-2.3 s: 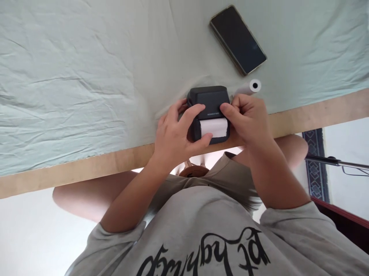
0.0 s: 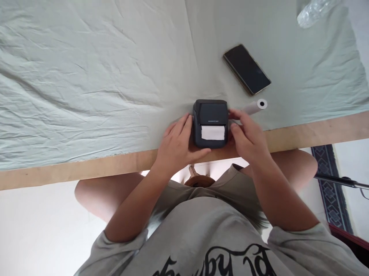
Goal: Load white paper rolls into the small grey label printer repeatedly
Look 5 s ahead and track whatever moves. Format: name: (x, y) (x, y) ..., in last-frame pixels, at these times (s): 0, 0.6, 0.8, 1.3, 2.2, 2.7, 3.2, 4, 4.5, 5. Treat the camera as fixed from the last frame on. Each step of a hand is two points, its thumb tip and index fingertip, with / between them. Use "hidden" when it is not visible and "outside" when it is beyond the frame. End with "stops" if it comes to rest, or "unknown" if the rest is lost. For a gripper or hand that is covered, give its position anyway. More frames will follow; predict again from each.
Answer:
white paper roll with wide black core: (213, 133) (212, 121) (212, 120) (273, 95) (288, 105) stops
white paper roll with narrow core: (256, 107) (256, 107) (256, 107) (256, 107) (256, 107) (249, 108) (243, 107) (218, 108) (210, 116) (210, 121)
left hand: (208, 148)/(193, 115) (206, 143)/(193, 117) (205, 143)/(192, 117) (206, 143)/(193, 117) (204, 141)/(191, 116) (204, 142)/(193, 116) (203, 140)/(195, 114) (206, 142)/(194, 116) (207, 143)/(195, 117) (207, 129)/(197, 111)
right hand: (229, 125)/(224, 110) (214, 110)/(212, 109) (213, 116)/(206, 109) (273, 90)/(251, 74) (274, 110)/(298, 88) (241, 112)/(255, 89) (238, 112)/(238, 96) (220, 116)/(218, 93) (214, 117)/(211, 121) (217, 140)/(211, 134)

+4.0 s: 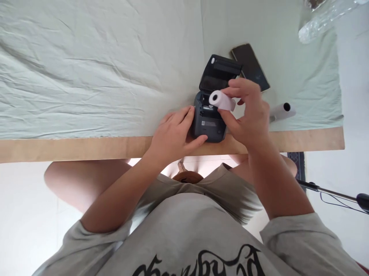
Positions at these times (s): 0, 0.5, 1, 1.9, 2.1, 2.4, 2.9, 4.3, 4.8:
white paper roll with narrow core: (222, 100) (211, 108) (212, 113) (213, 124) stops
left hand: (204, 135)/(194, 108) (205, 136)/(196, 109) (207, 122)/(198, 103) (210, 128)/(204, 99) (211, 133)/(209, 107) (210, 133)/(208, 107) (210, 138)/(198, 105) (208, 143)/(202, 105) (207, 142)/(196, 103)
right hand: (223, 109)/(225, 84) (217, 110)/(212, 114) (217, 134)/(212, 127) (223, 107)/(223, 94) (221, 110)/(223, 95) (219, 111)/(223, 92) (234, 108)/(230, 93) (230, 111)/(232, 102) (230, 111)/(232, 102)

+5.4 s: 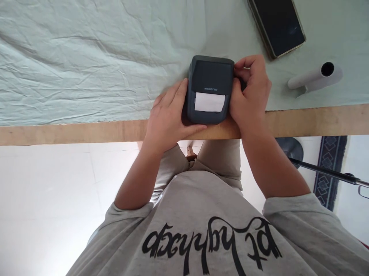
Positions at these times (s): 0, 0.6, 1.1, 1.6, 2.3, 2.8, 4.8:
small grey label printer: (210, 90) (205, 86) (206, 77) (199, 78) (205, 91) (207, 91) (206, 88)
left hand: (206, 126)/(192, 80) (207, 127)/(191, 72) (208, 122)/(187, 64) (196, 116)/(183, 83) (205, 126)/(187, 75) (206, 126)/(190, 77) (206, 123)/(187, 80)
right hand: (234, 84)/(234, 71) (232, 88)/(228, 71) (229, 87)/(223, 72) unknown

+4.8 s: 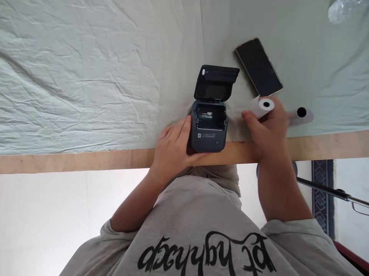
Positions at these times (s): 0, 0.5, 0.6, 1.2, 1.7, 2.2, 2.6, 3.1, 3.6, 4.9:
white paper roll with wide black core: (299, 116) (299, 116) (295, 117) (300, 132) (295, 134) (311, 132) (243, 126) (218, 146) (212, 147) (208, 123)
left hand: (209, 152)/(192, 117) (209, 151)/(194, 115) (209, 150)/(194, 115) (209, 149)/(195, 114) (208, 149)/(195, 115) (209, 150)/(195, 115) (209, 153)/(194, 116) (223, 165)/(217, 134) (216, 149)/(210, 138) (208, 147)/(196, 113)

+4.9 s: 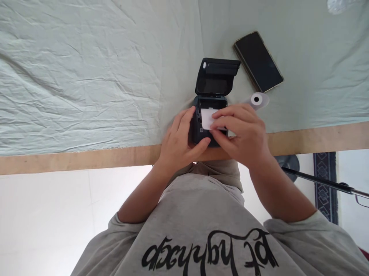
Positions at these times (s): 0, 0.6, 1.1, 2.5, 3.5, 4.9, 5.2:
white paper roll with wide black core: (210, 117) (212, 121) (212, 131) (211, 130) (211, 130) (329, 93) (306, 111)
left hand: (211, 141)/(198, 107) (223, 57)/(219, 46) (240, 77)/(229, 92) (200, 132)/(196, 111) (208, 149)/(197, 110) (208, 145)/(194, 112) (209, 145)/(194, 111)
right hand: (214, 121)/(211, 128) (215, 146)/(209, 138) (223, 148)/(214, 140) (234, 131)/(233, 137) (218, 125)/(216, 115) (339, 69)/(304, 78) (282, 109)/(294, 114)

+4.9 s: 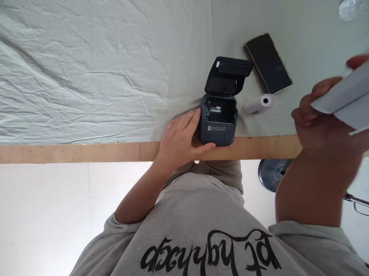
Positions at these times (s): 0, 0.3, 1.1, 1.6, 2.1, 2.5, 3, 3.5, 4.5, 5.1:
white paper roll with wide black core: (345, 95) (315, 114) (303, 110) stops
white paper roll with narrow core: (259, 104) (259, 104) (259, 103) (258, 106) (259, 103) (250, 108) (250, 113) (251, 113) (227, 101) (220, 118)
left hand: (215, 144)/(202, 111) (215, 144)/(202, 110) (214, 143)/(201, 110) (214, 144)/(200, 111) (215, 144)/(201, 111) (215, 144)/(201, 111) (214, 143)/(201, 111) (214, 143)/(201, 111) (214, 144)/(202, 111) (215, 132)/(203, 107)
right hand: (357, 72)/(318, 80) (290, 112)/(302, 117) (246, 108)/(255, 91) (245, 110)/(266, 89) (255, 109)/(262, 99) (253, 109)/(249, 107) (250, 120)/(251, 111) (247, 117)/(248, 110) (222, 106)/(222, 103) (221, 134)/(218, 130)

